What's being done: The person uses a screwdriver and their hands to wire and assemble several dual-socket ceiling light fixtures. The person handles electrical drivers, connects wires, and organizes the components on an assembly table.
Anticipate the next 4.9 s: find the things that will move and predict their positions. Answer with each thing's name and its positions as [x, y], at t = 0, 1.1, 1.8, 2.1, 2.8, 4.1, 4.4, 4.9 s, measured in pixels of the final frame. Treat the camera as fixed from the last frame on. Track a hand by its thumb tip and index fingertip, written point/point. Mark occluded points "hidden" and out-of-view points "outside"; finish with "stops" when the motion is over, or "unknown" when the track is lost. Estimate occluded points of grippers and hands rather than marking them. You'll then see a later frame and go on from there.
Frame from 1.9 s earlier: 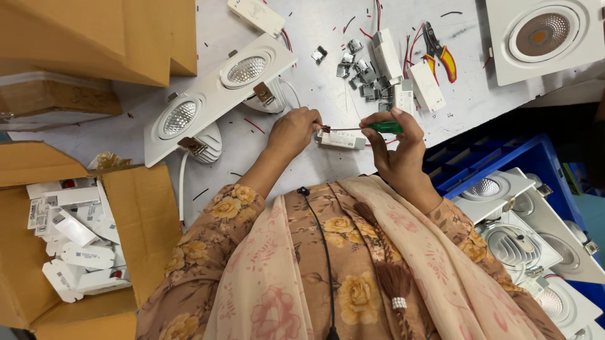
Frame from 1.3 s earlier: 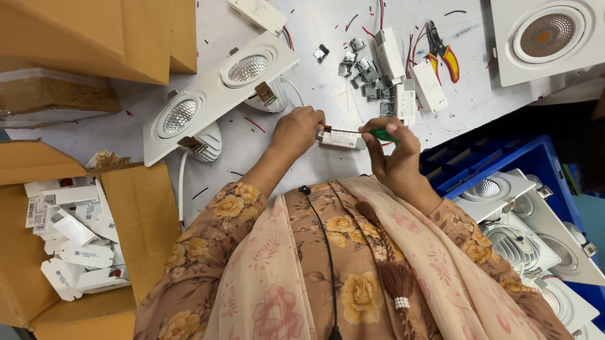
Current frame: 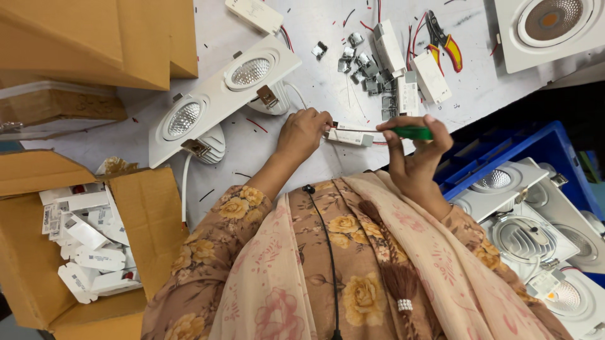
green-handled screwdriver: [399, 132] [378, 132] hidden hidden [377, 143] hidden hidden [388, 141]
white LED driver: [349, 137] [349, 141] [331, 147] [335, 146] [343, 144] [332, 151] [335, 152] [347, 147]
left hand: [326, 125]/[329, 125] [326, 132]/[324, 129] [325, 135]/[324, 134] [323, 136]/[319, 132] [330, 135]/[327, 133] [328, 139]/[327, 135] [331, 142]/[329, 137] [329, 134]/[330, 133]
right hand: [388, 130]/[423, 119] [368, 131]/[390, 118] [357, 147]/[359, 140] [359, 143]/[370, 127] [372, 143]/[378, 134] [365, 148]/[382, 138] [371, 146]/[388, 139] [376, 144]/[404, 134]

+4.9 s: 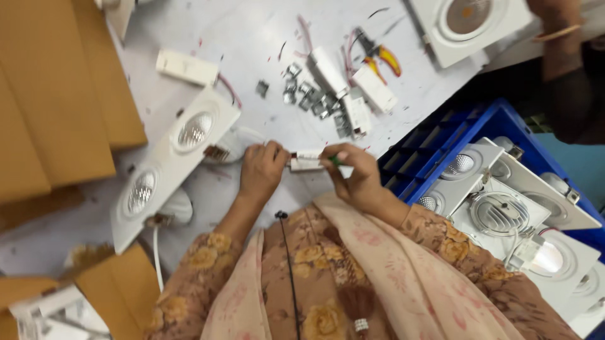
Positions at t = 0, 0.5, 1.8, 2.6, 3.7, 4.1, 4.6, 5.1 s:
green-handled screwdriver: [331, 160] [336, 172] [367, 140] [310, 151] [303, 155] [298, 157] [298, 154] [293, 152]
white LED driver: [309, 161] [311, 164] [313, 156] [302, 166] [297, 160] [297, 162] [298, 162] [292, 165]
small grey terminal cap: hidden hidden hidden [292, 161] hidden hidden hidden [282, 169]
left hand: [285, 157]/[285, 156] [281, 161]/[282, 161] [313, 117]/[318, 106] [299, 164]/[291, 148] [291, 170]/[280, 144] [291, 170]/[277, 138] [293, 173]/[280, 139] [295, 173]/[276, 152]
right hand: [324, 163]/[341, 153] [326, 171]/[348, 170] [367, 153]/[368, 131] [300, 159]/[301, 153] [298, 162]/[295, 148] [298, 164]/[296, 151] [299, 162]/[301, 151] [295, 162]/[295, 151]

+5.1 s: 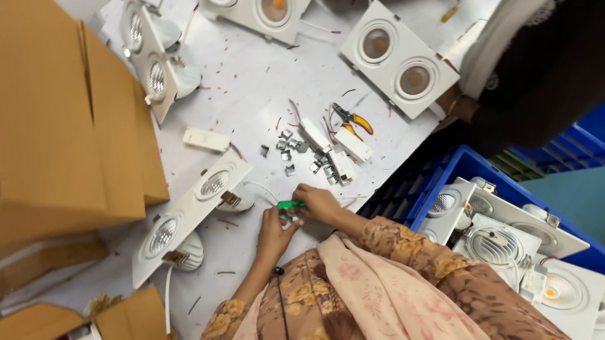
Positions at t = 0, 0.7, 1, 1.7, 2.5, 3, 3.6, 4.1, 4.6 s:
green-handled screwdriver: [296, 204] [295, 211] [292, 209] [293, 210] hidden hidden [312, 223] [303, 224] [297, 222]
white LED driver: [297, 216] hidden hidden hidden [241, 180] stops
white LED driver: [206, 140] [206, 140] [206, 140] [206, 140] [206, 140] [206, 140] [209, 144] [217, 124] [266, 225]
small grey terminal cap: [285, 217] hidden hidden hidden [233, 167] stops
left hand: [300, 222]/[281, 206] [291, 225]/[284, 216] [290, 226]/[286, 215] [292, 227]/[289, 216] [277, 223]/[267, 216] [258, 242]/[249, 231] [207, 151]/[215, 138] [229, 136]/[217, 120] [255, 205]/[276, 206]
right hand: [299, 212]/[297, 202] [292, 222]/[296, 213] [287, 220]/[297, 211] [287, 220]/[300, 211] [323, 284]/[287, 265] [372, 182]/[315, 181] [306, 239]/[303, 224] [303, 231]/[296, 221] [294, 222]/[264, 212]

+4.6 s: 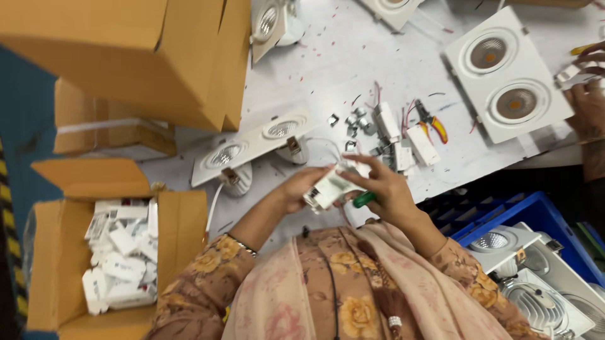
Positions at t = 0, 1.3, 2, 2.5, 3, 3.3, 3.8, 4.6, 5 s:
green-handled screwdriver: [366, 197] [358, 209] [366, 187] [358, 196] [366, 205] [367, 207] [369, 206] [343, 187] [346, 184]
white dual-socket light fixture: [255, 144] [275, 138] [266, 137] [272, 129] [276, 128] [279, 131] [295, 132] stops
white LED driver: [331, 187] [347, 202] [352, 194] [351, 188] [350, 190] [350, 192] [348, 190] [362, 194] [362, 194]
left hand: [328, 165]/[344, 175] [290, 117]/[279, 94] [246, 180]/[238, 180] [257, 164]/[245, 164] [253, 160]/[232, 156] [253, 161]/[233, 151] [282, 187]/[282, 183] [308, 178]/[306, 175] [325, 187]/[319, 184]
right hand: [360, 196]/[341, 174] [355, 212]/[356, 193] [351, 183]/[348, 175] [343, 196]/[337, 207] [352, 204]/[353, 205] [354, 206]/[355, 211] [354, 206]/[354, 206] [323, 195]/[327, 193] [327, 188]/[329, 188]

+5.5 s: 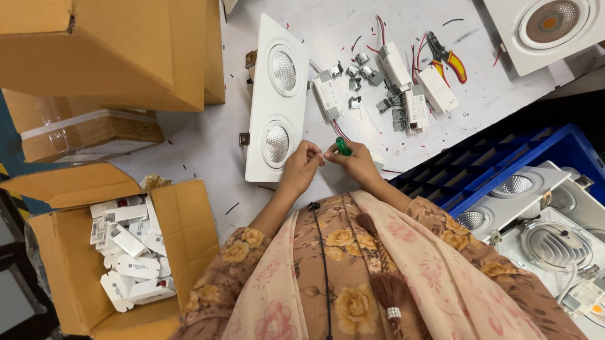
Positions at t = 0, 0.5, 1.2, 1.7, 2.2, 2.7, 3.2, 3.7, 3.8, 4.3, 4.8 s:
green-handled screwdriver: [344, 148] [363, 145] [330, 163] [333, 152] [347, 166] [359, 157] [347, 156] [350, 145] [354, 144] [347, 157] [344, 145]
white LED driver: [367, 158] [353, 156] [369, 153] [371, 147] stops
right hand: [329, 155]/[330, 155] [344, 148]/[344, 147] [330, 162]/[330, 157] [326, 165]/[330, 171] [347, 169]/[341, 157] [344, 153]/[346, 145] [342, 154]/[342, 145] [339, 160]/[343, 151] [340, 159]/[342, 151] [337, 155]/[337, 150] [333, 156]/[338, 153]

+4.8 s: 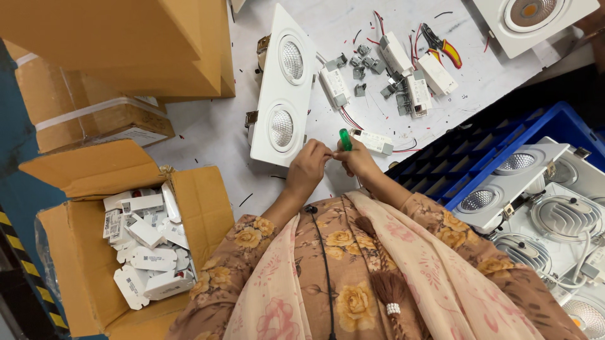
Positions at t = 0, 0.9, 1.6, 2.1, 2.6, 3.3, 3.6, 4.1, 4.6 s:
green-handled screwdriver: [346, 143] [348, 163] [345, 156] [355, 148] [341, 153] [342, 149] [344, 153] [347, 160] [342, 165]
left hand: [329, 155]/[327, 153] [329, 161]/[326, 158] [324, 161]/[322, 158] [322, 160]/[317, 155] [321, 161]/[313, 152] [328, 166]/[322, 165] stops
right hand: [335, 154]/[340, 151] [335, 169]/[337, 163] [333, 162]/[335, 162] [336, 156]/[336, 156] [330, 161]/[330, 156] [333, 162]/[338, 168] [337, 162]/[347, 166] [343, 164]/[334, 153] [340, 165]/[337, 158]

